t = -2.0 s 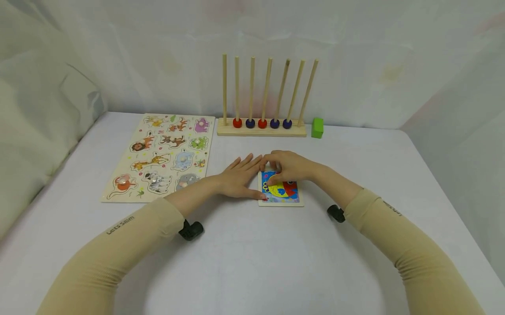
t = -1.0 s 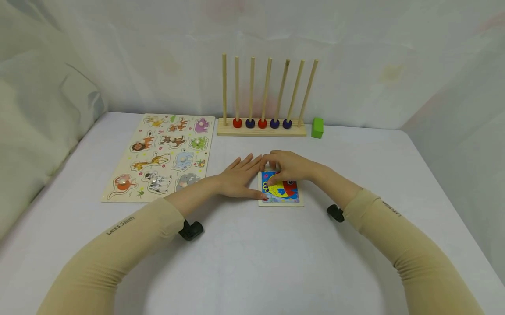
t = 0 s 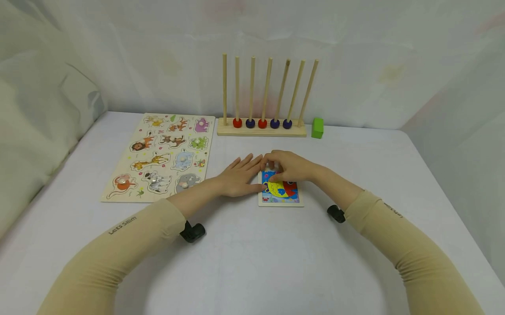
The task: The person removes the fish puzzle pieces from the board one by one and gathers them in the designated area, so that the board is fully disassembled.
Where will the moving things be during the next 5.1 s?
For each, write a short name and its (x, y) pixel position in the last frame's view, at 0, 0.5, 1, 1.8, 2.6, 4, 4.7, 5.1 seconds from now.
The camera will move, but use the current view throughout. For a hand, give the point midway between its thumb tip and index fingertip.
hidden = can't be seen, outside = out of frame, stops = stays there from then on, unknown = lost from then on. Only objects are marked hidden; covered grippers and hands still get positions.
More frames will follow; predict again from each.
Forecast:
blue corner puzzle piece: (267, 176) (267, 176) (267, 175) (267, 174) (278, 163) (314, 155) stops
right hand: (260, 176) (261, 174) (261, 175) (262, 172) (272, 157) (309, 149) (308, 153) (308, 153)

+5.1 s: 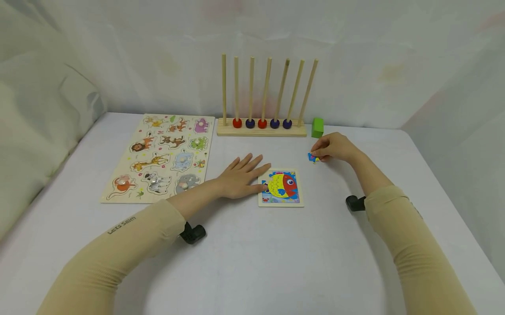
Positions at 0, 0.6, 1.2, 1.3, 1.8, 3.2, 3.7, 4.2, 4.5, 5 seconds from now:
right hand: (308, 153) (307, 144) (286, 146) (283, 149) (272, 169) (268, 178) stops

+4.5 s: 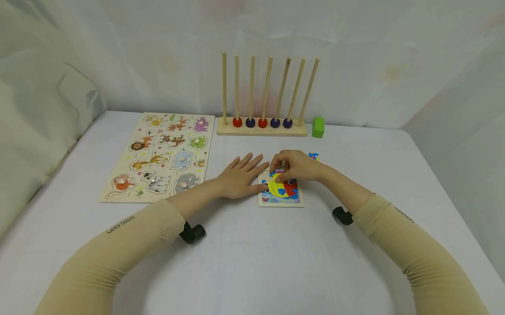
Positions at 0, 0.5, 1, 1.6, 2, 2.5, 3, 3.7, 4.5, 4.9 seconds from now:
yellow and blue puzzle piece: (278, 175) (277, 173) (276, 174) (276, 174) (277, 174) (278, 174) (285, 160) (319, 152) (329, 158) (329, 158)
right hand: (268, 177) (268, 174) (269, 172) (269, 171) (269, 171) (270, 170) (280, 154) (314, 146) (322, 153) (322, 153)

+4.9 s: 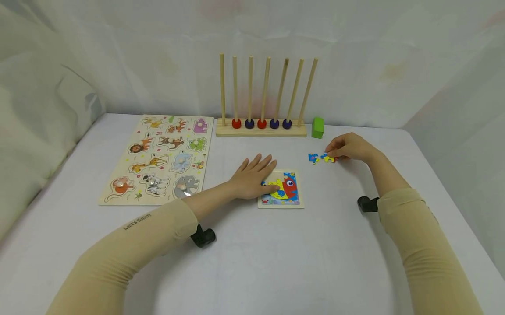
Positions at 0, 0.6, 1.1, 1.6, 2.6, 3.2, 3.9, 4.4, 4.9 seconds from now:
red and blue fish-eye puzzle piece: (290, 179) (290, 179) (290, 179) (290, 179) (290, 179) (290, 179) (290, 178) (289, 177) (295, 165)
right hand: (322, 154) (322, 144) (302, 148) (286, 163) (283, 182) (282, 182) (282, 182) (282, 176) (291, 162)

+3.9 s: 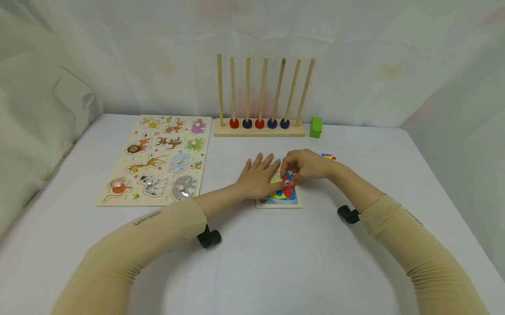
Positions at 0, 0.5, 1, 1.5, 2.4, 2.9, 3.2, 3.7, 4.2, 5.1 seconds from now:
red and blue fish-eye puzzle piece: (288, 178) (287, 176) (293, 165) (320, 151) (341, 158) stops
right hand: (280, 181) (280, 176) (289, 162) (315, 147) (337, 153) (336, 154) (336, 152) (317, 146) (286, 159) (262, 186)

